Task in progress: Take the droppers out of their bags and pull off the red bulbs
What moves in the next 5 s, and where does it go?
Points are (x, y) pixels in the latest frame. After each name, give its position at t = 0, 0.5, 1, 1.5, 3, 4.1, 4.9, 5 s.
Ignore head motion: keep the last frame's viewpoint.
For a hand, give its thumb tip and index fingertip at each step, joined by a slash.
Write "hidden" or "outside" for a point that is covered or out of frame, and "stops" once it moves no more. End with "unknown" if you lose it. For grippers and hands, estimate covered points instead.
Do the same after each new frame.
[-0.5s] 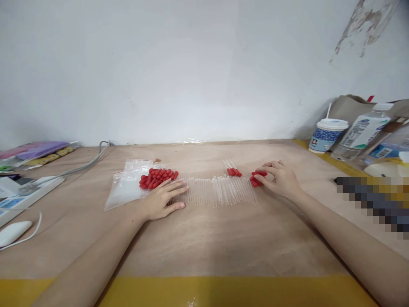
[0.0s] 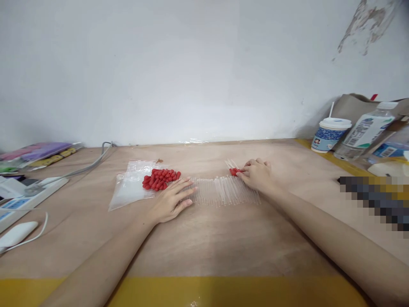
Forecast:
red rubber bulb: (241, 171) (230, 187) (223, 202) (220, 206) (271, 156) hidden hidden hidden
clear dropper tube: (235, 165) (213, 186) (210, 202) (211, 206) (174, 193) hidden hidden hidden
left hand: (190, 201)/(197, 190) (198, 196)/(205, 184) (209, 205)/(212, 199) (210, 208)/(213, 206) (172, 186)/(175, 182) (185, 188)/(184, 184) (189, 192)/(189, 187) (189, 192)/(190, 185)
right hand: (238, 172)/(240, 173) (236, 188)/(232, 186) (222, 207)/(218, 194) (220, 209)/(218, 208) (268, 161)/(267, 153) unknown

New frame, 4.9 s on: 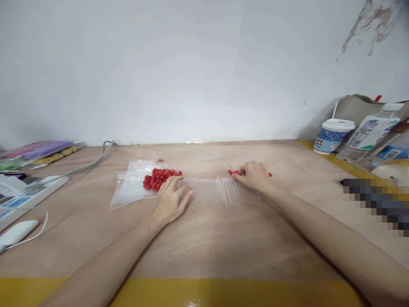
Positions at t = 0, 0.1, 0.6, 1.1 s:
clear dropper with red bulb: (237, 170) (236, 170) (225, 192) (217, 205)
left hand: (190, 192)/(190, 187) (190, 192)/(191, 186) (199, 198)/(207, 187) (213, 207)/(215, 203)
right hand: (234, 173)/(242, 179) (235, 171)/(241, 177) (240, 198)/(239, 198) (224, 209)/(219, 202)

